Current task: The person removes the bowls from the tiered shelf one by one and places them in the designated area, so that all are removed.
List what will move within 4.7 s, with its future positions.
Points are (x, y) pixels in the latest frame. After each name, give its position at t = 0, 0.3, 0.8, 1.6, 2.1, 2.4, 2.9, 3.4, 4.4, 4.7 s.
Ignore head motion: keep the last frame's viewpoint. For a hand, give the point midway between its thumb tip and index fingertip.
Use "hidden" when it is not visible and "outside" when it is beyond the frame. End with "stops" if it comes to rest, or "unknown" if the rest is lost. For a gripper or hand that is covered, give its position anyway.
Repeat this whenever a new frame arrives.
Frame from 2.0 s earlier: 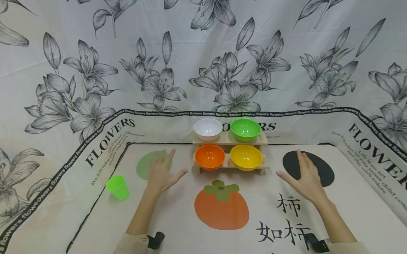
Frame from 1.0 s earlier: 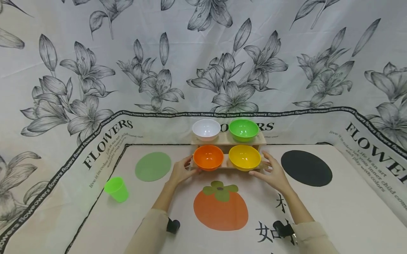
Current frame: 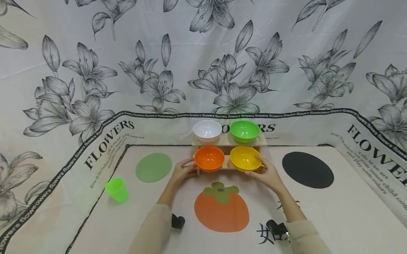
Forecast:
yellow plastic bowl: (245, 159) (246, 162) (245, 177) (218, 191) (205, 193) (202, 196) (198, 197) stops
right hand: (257, 163) (258, 166) (258, 180) (231, 192) (219, 193) (216, 196) (215, 199) (223, 190) (223, 159) (220, 160)

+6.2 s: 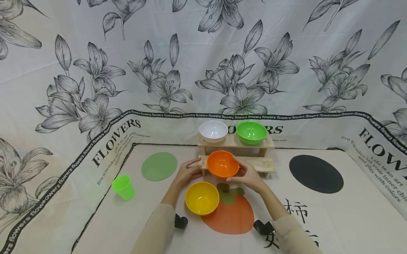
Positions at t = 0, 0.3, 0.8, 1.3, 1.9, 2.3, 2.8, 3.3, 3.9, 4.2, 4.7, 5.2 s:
orange plastic bowl: (223, 164) (227, 167) (230, 172) (233, 182) (236, 190) (236, 195) (237, 199) stops
right hand: (235, 166) (239, 168) (243, 173) (246, 182) (251, 191) (252, 195) (253, 199) (255, 195) (272, 160) (275, 145) (268, 135) (264, 134)

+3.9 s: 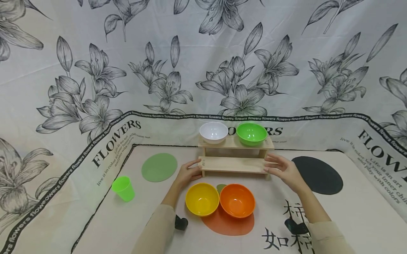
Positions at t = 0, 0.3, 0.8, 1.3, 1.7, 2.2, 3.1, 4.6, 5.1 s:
green plastic bowl: (252, 134) (252, 134) (252, 134) (251, 134) (251, 134) (252, 139) (257, 157) (272, 191) (274, 197)
right hand: (271, 161) (275, 147) (268, 136) (264, 136) (264, 136) (265, 142) (272, 160) (289, 193) (289, 198)

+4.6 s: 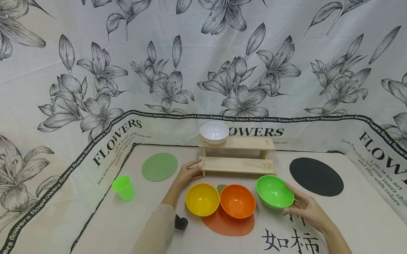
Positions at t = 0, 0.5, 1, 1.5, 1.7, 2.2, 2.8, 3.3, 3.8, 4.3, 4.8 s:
green plastic bowl: (275, 192) (277, 198) (277, 204) stops
white plastic bowl: (214, 133) (214, 133) (214, 133) (214, 133) (214, 133) (214, 133) (214, 133) (214, 133) (215, 132) (216, 134) (224, 137)
right hand: (289, 194) (290, 199) (289, 202) (289, 199) (290, 185) (268, 156) (244, 141) (236, 138) (228, 136) (229, 137) (237, 140)

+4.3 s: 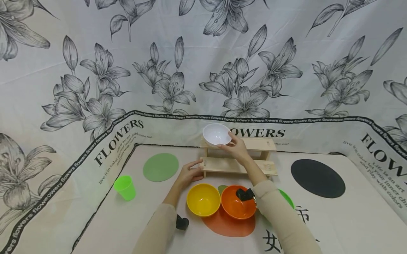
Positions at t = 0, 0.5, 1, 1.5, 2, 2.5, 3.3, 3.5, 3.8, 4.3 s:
white plastic bowl: (217, 135) (225, 138) (233, 143) (244, 151) (255, 159) (271, 170) (296, 184) (302, 187) (308, 192) (311, 199)
right hand: (230, 138) (238, 141) (248, 146) (258, 154) (270, 162) (286, 173) (311, 188) (317, 191) (324, 196) (327, 202)

